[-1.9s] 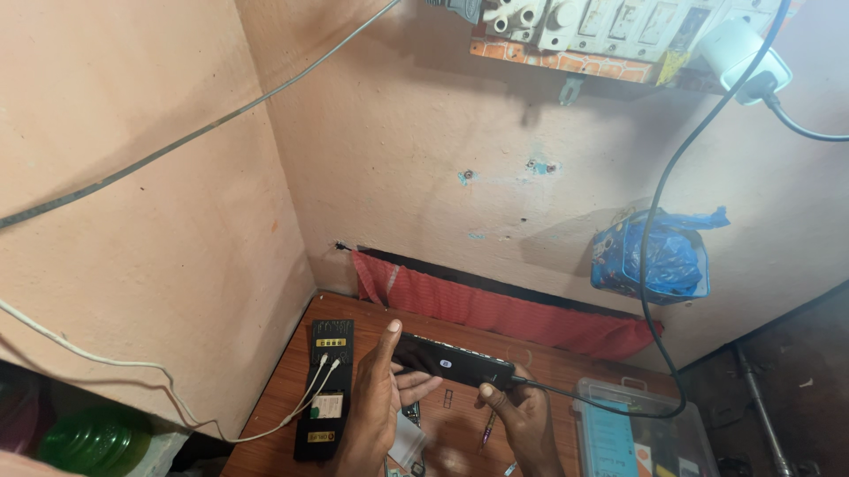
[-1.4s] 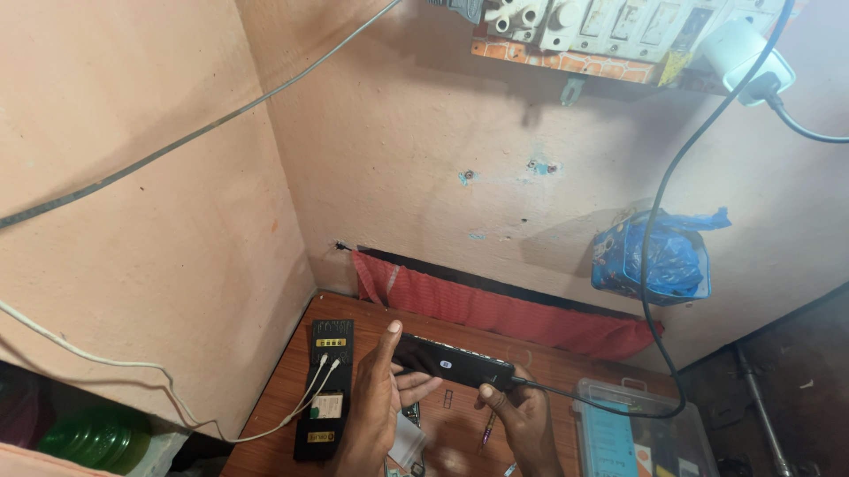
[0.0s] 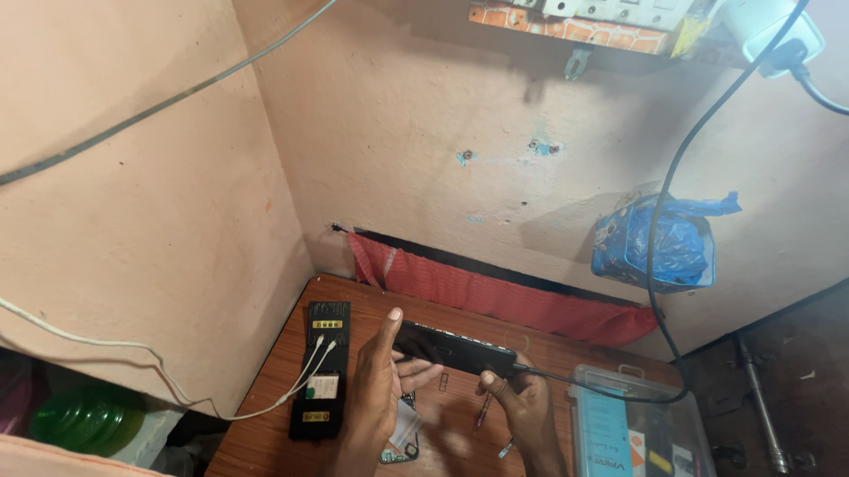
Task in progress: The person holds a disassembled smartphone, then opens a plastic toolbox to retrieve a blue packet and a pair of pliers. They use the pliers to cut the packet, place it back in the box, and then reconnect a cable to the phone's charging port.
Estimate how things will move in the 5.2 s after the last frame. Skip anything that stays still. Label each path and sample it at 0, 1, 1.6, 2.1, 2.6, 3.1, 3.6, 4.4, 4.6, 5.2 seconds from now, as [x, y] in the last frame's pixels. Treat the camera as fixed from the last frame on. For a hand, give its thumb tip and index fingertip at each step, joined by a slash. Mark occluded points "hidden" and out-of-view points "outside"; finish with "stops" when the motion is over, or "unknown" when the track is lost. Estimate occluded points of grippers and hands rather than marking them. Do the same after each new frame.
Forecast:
disassembled smartphone: [455, 351] [470, 363] [468, 361] [464, 363] [460, 363] [457, 363] [456, 361] stops
black charging cable: [650, 254] [639, 242] stops
left hand: [390, 315]/[397, 341] [404, 338]/[412, 360] [404, 338]/[411, 357] [396, 339]/[407, 363] [393, 337]/[403, 361] [388, 339]/[407, 360] [386, 338]/[395, 357] stops
right hand: [483, 373]/[484, 368] [500, 383]/[498, 381] [499, 381]/[499, 377] [494, 384]/[495, 381] [490, 383]/[490, 381] [486, 384]/[487, 382] [486, 382]/[484, 376] [485, 378]/[484, 374] stops

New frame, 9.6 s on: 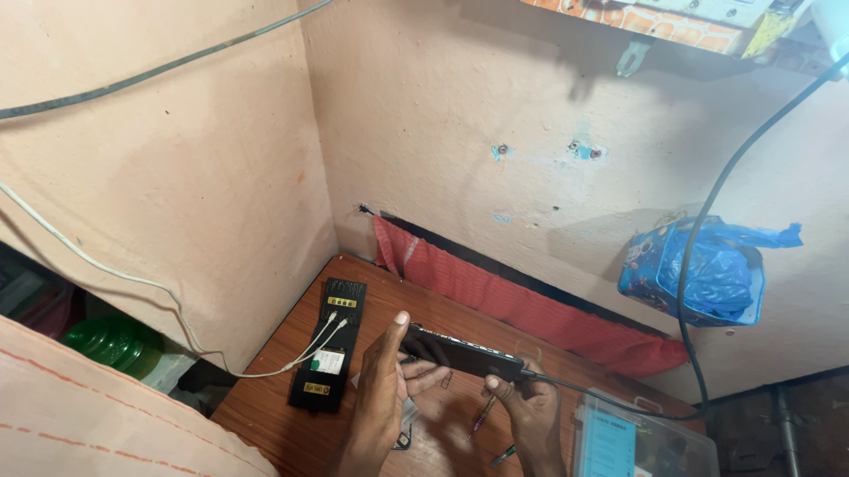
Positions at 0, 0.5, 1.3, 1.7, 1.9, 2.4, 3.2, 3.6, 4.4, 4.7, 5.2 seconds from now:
disassembled smartphone: [462, 354] [462, 352] [462, 352] [461, 354] [462, 353] [461, 357] [473, 360] [486, 364] [498, 370] stops
left hand: [396, 319]/[406, 340] [397, 319]/[403, 338] [397, 317]/[406, 338] [397, 319]/[397, 336] [397, 320]/[398, 337] [397, 323]/[403, 339] [412, 324]/[419, 341] [427, 326]/[434, 342] [442, 326]/[458, 350] stops
right hand: [489, 377]/[494, 372] [490, 376]/[493, 371] [491, 376]/[495, 373] [489, 378]/[493, 373] [490, 377]/[494, 372] [490, 379]/[494, 374] [498, 384]/[502, 381] [511, 389]/[514, 384] [522, 396]/[527, 395] stops

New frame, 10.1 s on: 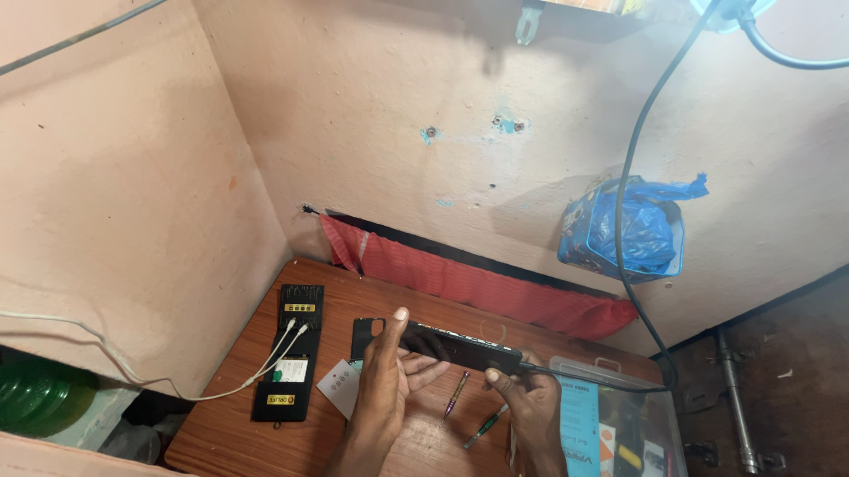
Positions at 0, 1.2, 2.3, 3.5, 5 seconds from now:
disassembled smartphone: [460, 350] [450, 311] [409, 306] [403, 313] [411, 385]
black charging cable: [617, 229] [569, 248] [598, 226] [610, 224] [531, 192]
left hand: [399, 315]/[422, 338] [449, 307]/[450, 286] [433, 335]/[408, 256] [416, 343]/[403, 258] [420, 424]/[414, 329]
right hand: [488, 370]/[492, 366] [486, 335]/[496, 327] [479, 333]/[479, 319] [497, 350]/[496, 334] [468, 391]/[452, 380]

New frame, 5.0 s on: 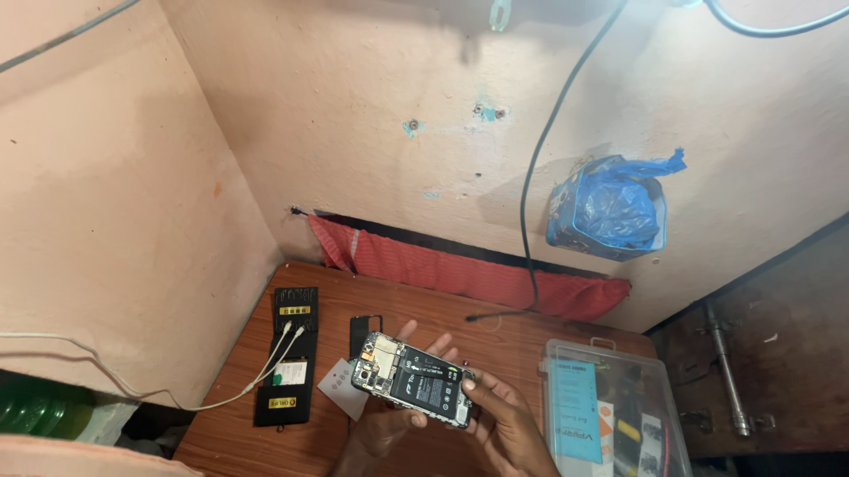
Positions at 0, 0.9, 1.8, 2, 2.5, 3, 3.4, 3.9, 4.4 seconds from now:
disassembled smartphone: [414, 379] [460, 404] [403, 417] [388, 419] [389, 411] [386, 432] [391, 444] [419, 456] [427, 444]
left hand: [425, 417]/[414, 324] [394, 410]/[383, 394] [371, 380]/[376, 387] [368, 382]/[376, 387] [372, 379]/[377, 381] [404, 416]/[389, 417] [419, 432]/[400, 428] [449, 440]/[428, 439] [454, 428]/[439, 427]
right hand: [471, 381]/[455, 371] [498, 416]/[494, 408] [438, 428]/[434, 420] [425, 420]/[421, 413] [427, 416]/[424, 399] [431, 427]/[425, 409] [433, 437]/[427, 424] [456, 444]/[452, 437] [462, 429]/[458, 429]

